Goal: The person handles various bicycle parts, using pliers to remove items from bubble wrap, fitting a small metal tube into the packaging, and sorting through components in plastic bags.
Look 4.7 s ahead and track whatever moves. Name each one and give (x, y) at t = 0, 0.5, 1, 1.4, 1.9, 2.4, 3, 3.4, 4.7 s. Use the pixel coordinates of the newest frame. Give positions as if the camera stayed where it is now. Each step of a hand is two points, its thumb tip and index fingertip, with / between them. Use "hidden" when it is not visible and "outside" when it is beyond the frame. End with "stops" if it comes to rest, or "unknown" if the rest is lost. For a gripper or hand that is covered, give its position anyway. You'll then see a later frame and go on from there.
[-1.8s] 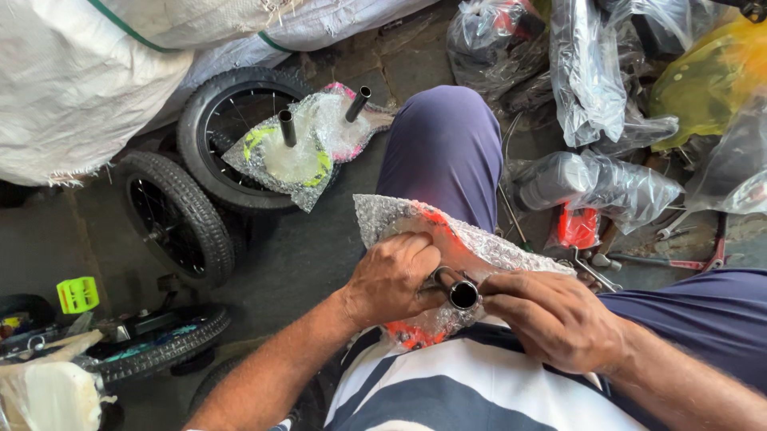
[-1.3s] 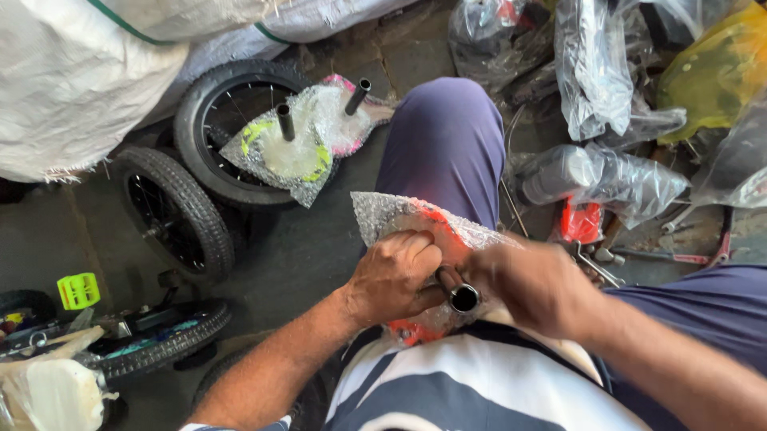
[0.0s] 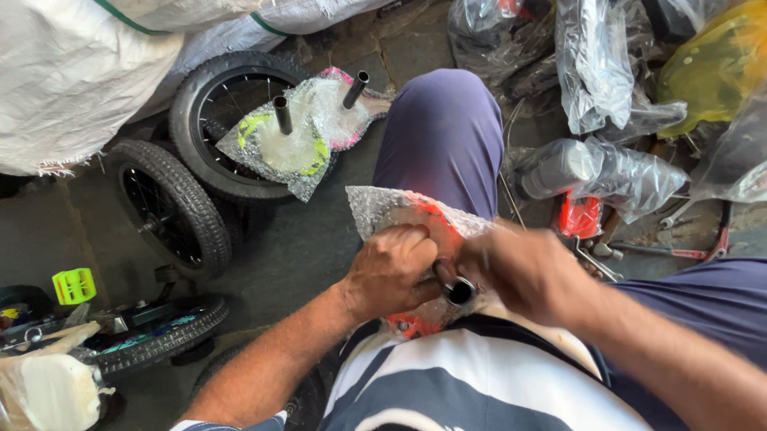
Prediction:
steel spanner: hidden hidden hidden hidden (470, 260) (471, 243) (472, 223) hidden (483, 253)
left hand: (448, 279)/(427, 261) (448, 281)/(422, 262) (450, 282)/(421, 263) (453, 284)/(424, 261) (450, 282)/(424, 260) (452, 282)/(420, 262) (449, 277)/(427, 259) (455, 281)/(423, 259) (446, 256)/(421, 255)
right hand: (478, 270)/(462, 256) (487, 299)/(471, 279) (483, 292)/(475, 269) (498, 311)/(473, 289) (484, 279)/(490, 262) (489, 292)/(484, 274) (465, 244)/(464, 221) (495, 287)/(486, 266) (504, 278)/(497, 252)

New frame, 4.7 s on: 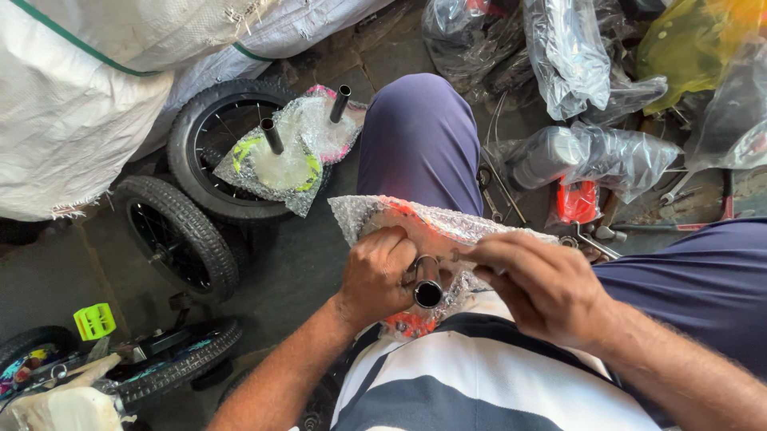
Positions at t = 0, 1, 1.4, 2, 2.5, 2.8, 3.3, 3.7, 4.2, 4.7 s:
steel spanner: (461, 255) (443, 240) (436, 234) (438, 236) (440, 239) (441, 241) (443, 269) (438, 251) (433, 231) (439, 267)
left hand: (431, 261)/(406, 263) (442, 272)/(410, 262) (440, 270)/(414, 257) (441, 268)/(413, 263) (445, 270)/(411, 261) (434, 268)/(412, 260) stops
right hand: (485, 277)/(474, 253) (476, 294)/(461, 278) (432, 227)/(424, 204) (474, 298)/(452, 281) (470, 292)/(457, 273) (441, 241)/(430, 222) (465, 304)/(455, 284) (443, 247)/(437, 223) (442, 248)/(423, 220) (466, 304)/(445, 286)

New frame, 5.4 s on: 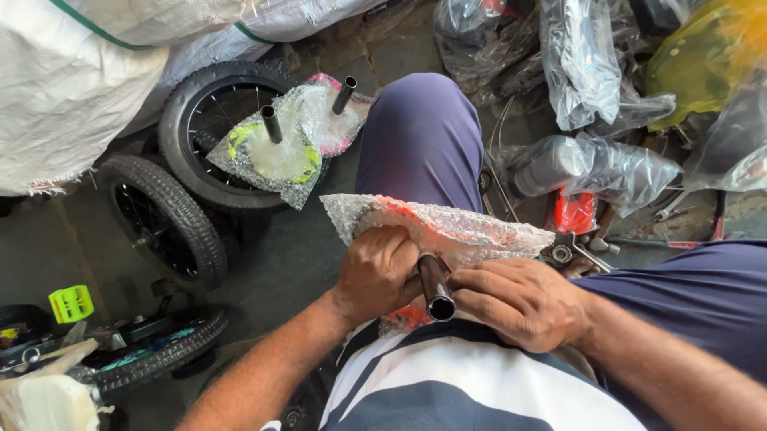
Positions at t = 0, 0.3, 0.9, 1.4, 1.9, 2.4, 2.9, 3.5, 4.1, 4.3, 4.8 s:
orange bicycle saddle in bubble wrap with seat post: (429, 245) (421, 242) (424, 239) (430, 242) (432, 239) (493, 247) (532, 142) (547, 138) hidden hidden hidden
steel spanner: hidden hidden (453, 238) (461, 245) (470, 252) (662, 147) (562, 191) hidden hidden hidden hidden
left hand: (437, 267)/(407, 261) (434, 267)/(412, 250) (430, 259)/(409, 252) (437, 269)/(406, 255) (435, 257)/(413, 255) (445, 199)/(434, 174) (483, 120)/(491, 121) (541, 43)/(531, 11) outside outside (476, 93)/(492, 119)
right hand: (470, 308)/(458, 289) (447, 236)/(437, 219) (451, 246)/(441, 224) (471, 311)/(457, 288) (459, 273)/(452, 259) (627, 164)/(632, 151) (557, 198)/(568, 189) (608, 197)/(645, 157) (565, 165)/(560, 155) (584, 159)/(585, 145) outside

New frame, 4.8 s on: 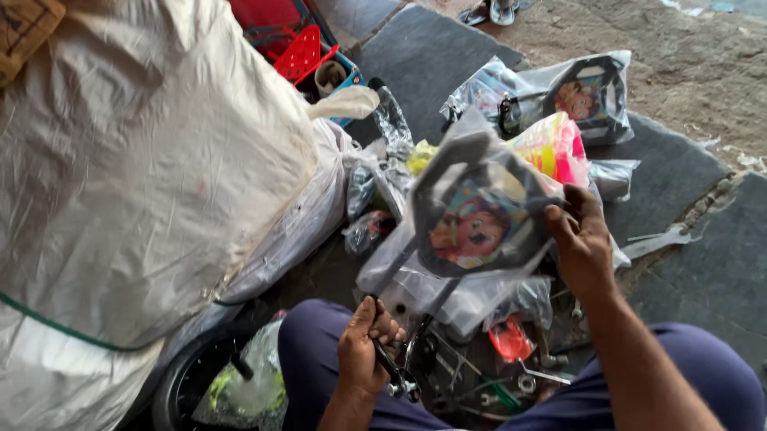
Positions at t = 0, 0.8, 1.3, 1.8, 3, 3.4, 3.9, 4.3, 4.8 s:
black bicycle backrest in clear plastic bag: (467, 227) (468, 271) (459, 302) (424, 316) (350, 364) (353, 368) (355, 375) (360, 365) (369, 337)
left hand: (362, 299)/(378, 308) (359, 328)/(373, 337) (393, 422)/(379, 414) outside (354, 352)/(348, 346) (349, 346)/(343, 342) (356, 368)/(349, 360) (360, 366)/(351, 358) (329, 363)/(311, 370)
right hand: (550, 212)/(557, 193) (557, 223)/(547, 218) (560, 263)/(541, 247) (514, 279)/(499, 260) (363, 348)/(355, 341) (365, 333)/(359, 323) (371, 359)/(362, 349) (369, 355)/(359, 343) (492, 264)/(496, 250)

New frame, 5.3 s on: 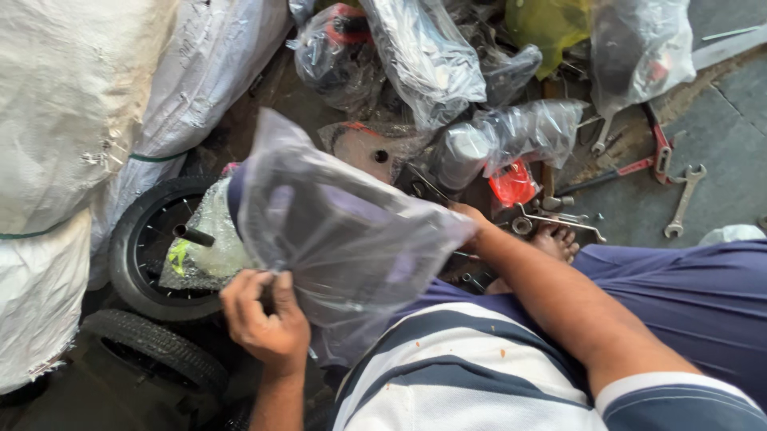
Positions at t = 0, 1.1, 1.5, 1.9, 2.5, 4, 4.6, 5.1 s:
black bicycle backrest in clear plastic bag: (336, 239) (239, 348) stops
metal pliers: hidden (593, 111) (306, 275) (235, 313) (278, 320) (287, 304) (291, 301) (293, 300)
small open-end spanner: hidden hidden (398, 259) (303, 282) (320, 262) (315, 283) (340, 271) (330, 263)
left hand: (287, 272)/(269, 275) (229, 336)/(212, 304) (308, 404)/(329, 385) (257, 365)/(252, 340) (264, 349)/(239, 314) (249, 321)/(247, 297) (261, 325)/(246, 302) (261, 319)/(248, 300)
right hand: (445, 240)/(441, 237) (573, 161)/(566, 137) (381, 270)/(356, 228) (311, 289)/(307, 274) (323, 271)/(310, 257) (325, 294)/(308, 270) (352, 266)/(344, 253) (336, 252)/(328, 256)

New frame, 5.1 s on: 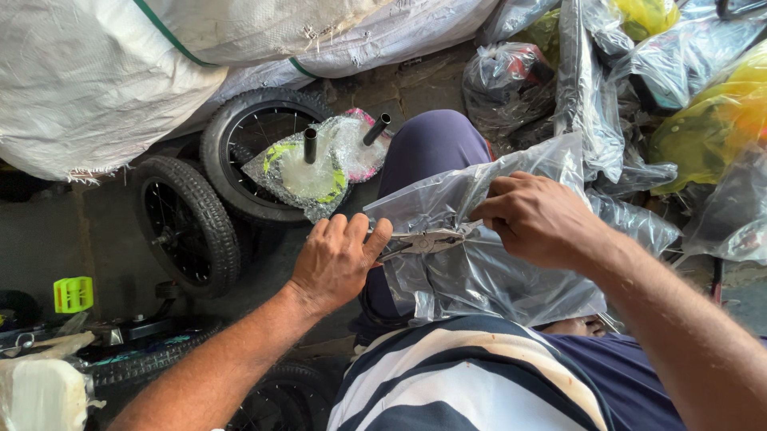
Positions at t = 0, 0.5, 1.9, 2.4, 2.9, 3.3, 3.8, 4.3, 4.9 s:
small open-end spanner: (472, 226) (472, 240) (484, 238) (471, 234) (467, 231) (480, 247) (475, 233) (472, 256) (478, 250)
right hand: (488, 219)/(470, 221) (476, 243)/(482, 238) (503, 238)/(493, 231) (483, 229)/(479, 227) (478, 225)/(481, 224) (490, 249)/(492, 252) (484, 222)/(492, 227) (481, 259)/(489, 265) (489, 248)/(491, 253)

